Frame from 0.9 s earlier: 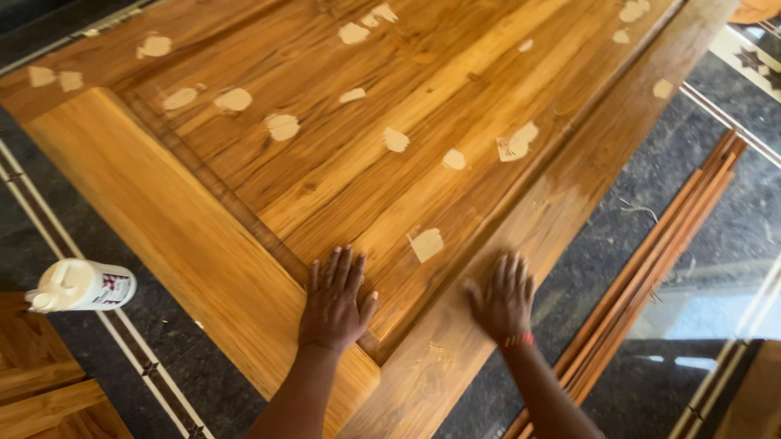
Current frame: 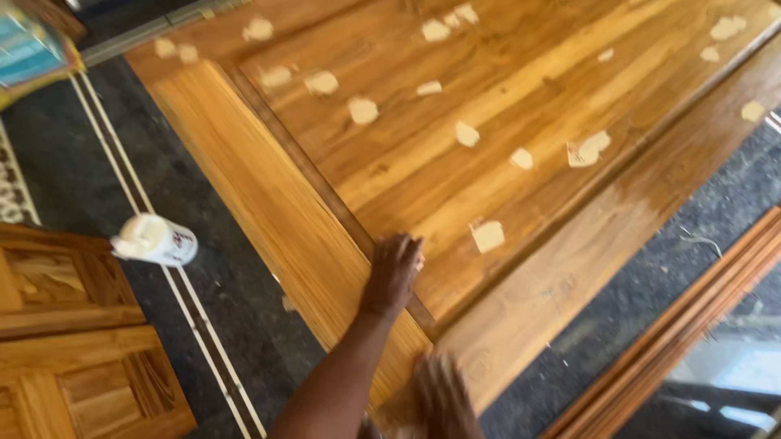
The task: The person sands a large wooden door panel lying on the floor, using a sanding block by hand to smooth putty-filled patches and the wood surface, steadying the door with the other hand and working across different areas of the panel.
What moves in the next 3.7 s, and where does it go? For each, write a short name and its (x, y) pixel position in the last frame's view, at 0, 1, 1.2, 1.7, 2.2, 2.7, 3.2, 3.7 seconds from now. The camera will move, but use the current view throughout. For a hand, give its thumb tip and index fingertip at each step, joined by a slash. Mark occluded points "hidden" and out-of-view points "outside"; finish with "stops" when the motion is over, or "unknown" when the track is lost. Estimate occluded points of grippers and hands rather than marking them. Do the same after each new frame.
small reddish sandpaper piece: (419, 260) (338, 295) (338, 294) (333, 292) (311, 260) (303, 206) stops
left hand: (426, 255)/(427, 228) (339, 285)/(332, 262) (342, 284)/(331, 262) (337, 286)/(326, 265) (314, 257)/(299, 233) (299, 199)/(307, 171) (309, 202)/(314, 174) (306, 204)/(310, 173)
right hand: (407, 392)/(433, 336) (378, 332)/(367, 296) (406, 365)/(393, 329) (393, 344)/(375, 314) (338, 277)/(325, 248) (315, 307)/(298, 279) (332, 335)/(317, 307) (316, 326)/(300, 298)

